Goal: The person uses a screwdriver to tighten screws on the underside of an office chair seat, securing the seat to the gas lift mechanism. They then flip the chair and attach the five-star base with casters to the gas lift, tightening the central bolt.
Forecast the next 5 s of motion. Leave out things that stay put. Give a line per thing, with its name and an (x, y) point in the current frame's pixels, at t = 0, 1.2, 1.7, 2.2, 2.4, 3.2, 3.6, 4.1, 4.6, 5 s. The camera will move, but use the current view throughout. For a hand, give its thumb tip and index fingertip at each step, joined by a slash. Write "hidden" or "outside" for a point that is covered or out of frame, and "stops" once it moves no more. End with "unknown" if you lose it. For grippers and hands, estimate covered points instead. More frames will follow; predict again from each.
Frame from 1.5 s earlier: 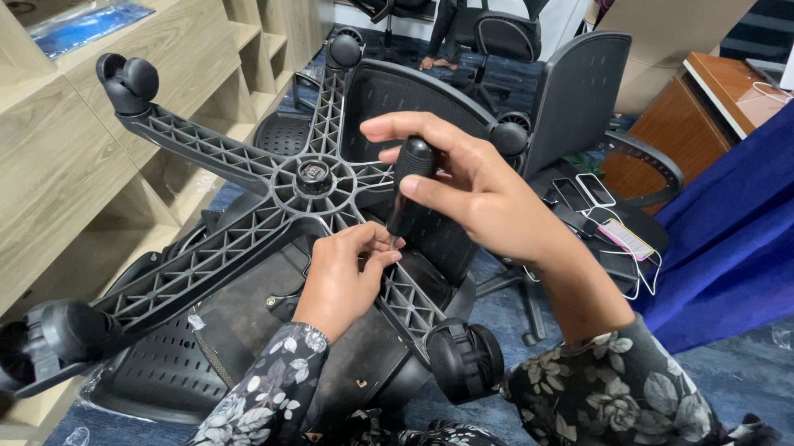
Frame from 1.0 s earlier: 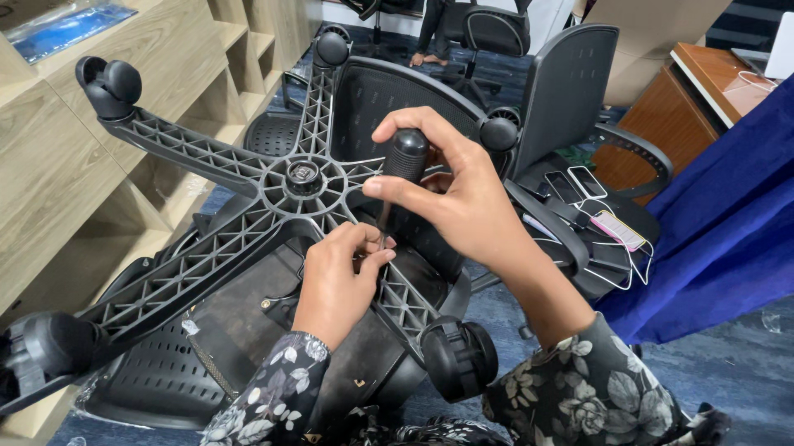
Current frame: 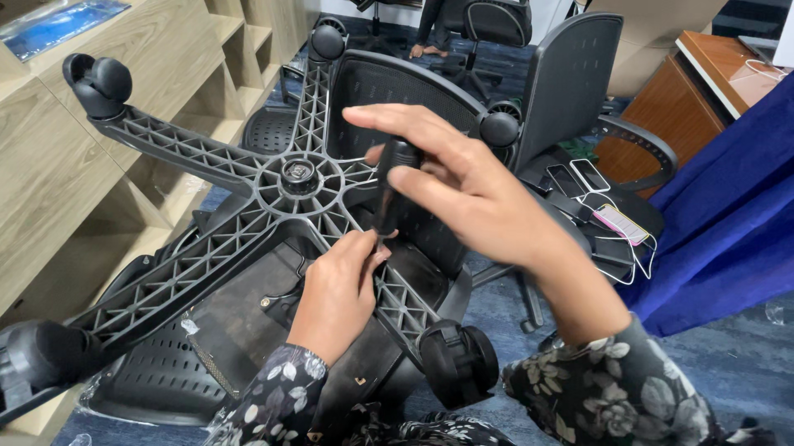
black-handled screwdriver: (392, 191) (374, 195) (397, 187) (384, 192) (374, 197) (383, 197) (397, 192) (392, 201) (389, 205) (394, 202)
left hand: (382, 254)/(381, 238) (377, 252)/(376, 243) (378, 249)/(380, 241) (388, 251)/(370, 246) (381, 253)/(382, 240) (385, 261)/(387, 244) (388, 261)/(377, 254) (395, 266)/(379, 257) (389, 268)/(389, 252) (392, 267)/(388, 256)
right hand: (394, 178)/(358, 121) (368, 200)/(346, 134) (362, 191)/(352, 105) (357, 197)/(361, 139) (367, 181)/(339, 119) (374, 190)/(353, 129) (378, 192)/(379, 115) (361, 206)/(378, 158) (366, 202)/(364, 156) (370, 192)/(366, 141)

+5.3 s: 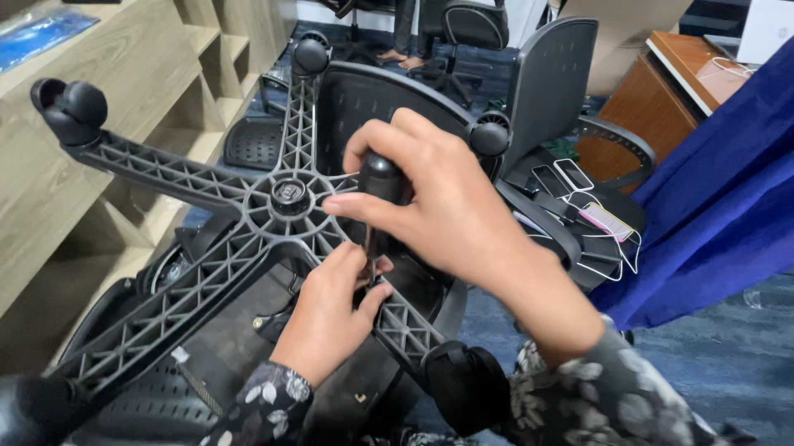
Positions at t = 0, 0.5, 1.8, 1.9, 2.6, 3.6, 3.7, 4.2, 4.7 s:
black-handled screwdriver: (377, 211) (361, 217) (362, 213) (365, 212) (376, 207) (382, 222) (381, 225) (398, 223) (386, 221)
left hand: (381, 287)/(374, 272) (376, 285)/(377, 265) (380, 289)/(369, 281) (385, 296)/(374, 280) (378, 294)/(378, 274) (386, 303)/(377, 289) (387, 304)/(375, 292) (389, 303)/(382, 286) (388, 303)/(376, 290)
right hand: (339, 211)/(364, 176) (328, 215)/(353, 167) (343, 194)/(343, 145) (337, 196)/(362, 151) (364, 187)/(333, 118) (335, 209)/(357, 167) (323, 208)/(327, 146) (351, 201)/(383, 177) (360, 216)/(363, 186)

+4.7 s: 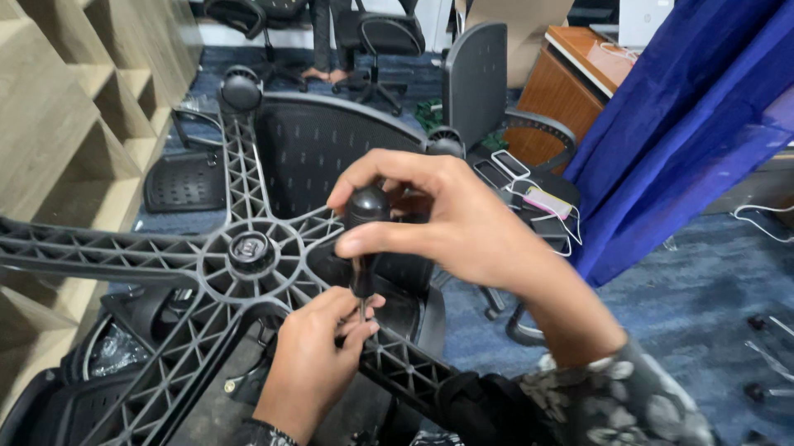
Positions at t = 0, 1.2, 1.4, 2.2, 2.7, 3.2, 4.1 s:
black-handled screwdriver: (365, 245) (375, 244) (376, 243) (376, 248) (390, 256) (383, 252) (403, 245)
left hand: (375, 326)/(360, 315) (379, 327)/(366, 312) (381, 326)/(373, 306) (386, 332)/(372, 308) (382, 332)/(368, 315) (378, 335)/(370, 307) (385, 324)/(387, 302)
right hand: (346, 249)/(342, 217) (351, 248)/(362, 189) (342, 268)/(334, 181) (363, 250)/(350, 205) (386, 263)/(341, 217) (370, 261)/(339, 198) (388, 256)/(390, 204)

